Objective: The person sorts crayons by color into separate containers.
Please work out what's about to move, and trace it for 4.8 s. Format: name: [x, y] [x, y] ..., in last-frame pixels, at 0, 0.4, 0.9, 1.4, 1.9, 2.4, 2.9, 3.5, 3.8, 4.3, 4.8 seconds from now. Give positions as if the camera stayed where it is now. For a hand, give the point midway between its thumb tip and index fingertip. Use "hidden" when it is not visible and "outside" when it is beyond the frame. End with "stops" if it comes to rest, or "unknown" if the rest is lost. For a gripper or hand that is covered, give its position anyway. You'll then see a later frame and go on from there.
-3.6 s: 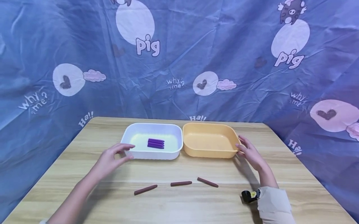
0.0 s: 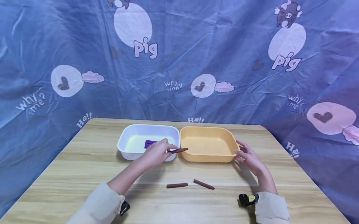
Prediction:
brown crayon: [178, 151] [185, 144] [191, 140] [196, 136] [201, 137] [203, 140] [202, 142] stops
left hand: [178, 153] [184, 146] [190, 141] [196, 137] [201, 138] [203, 140] [203, 143] [204, 143] [206, 144] [195, 156] [180, 176]

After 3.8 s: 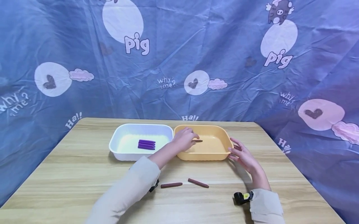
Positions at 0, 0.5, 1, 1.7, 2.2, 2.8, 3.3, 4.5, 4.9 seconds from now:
brown crayon: [172, 185] [172, 185] [172, 185] [171, 185] [171, 183] [175, 176] [179, 163] [188, 141] [191, 138]
left hand: [201, 142] [189, 155] [174, 175] [171, 187] [172, 185] [174, 178] [179, 165] [189, 142] [191, 139]

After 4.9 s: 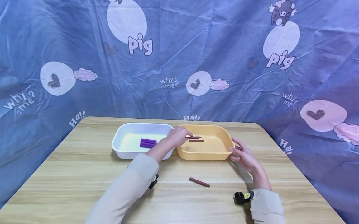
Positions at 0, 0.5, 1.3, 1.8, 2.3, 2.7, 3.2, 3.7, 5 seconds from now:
brown crayon: [200, 182] [200, 182] [200, 182] [200, 182] [200, 182] [200, 182] [200, 182] [200, 182] [203, 165]
left hand: [193, 138] [196, 140] [197, 143] [195, 143] [202, 142] [204, 155] [200, 178] [198, 185] [203, 166]

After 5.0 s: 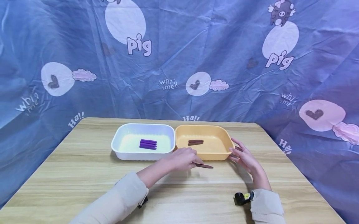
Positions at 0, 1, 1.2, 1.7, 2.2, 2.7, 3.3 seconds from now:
brown crayon: [203, 166] [199, 142] [198, 141] [199, 139] [199, 141] [197, 142] [199, 144]
left hand: [203, 167] [198, 143] [198, 141] [198, 140] [198, 142] [196, 144] [199, 145]

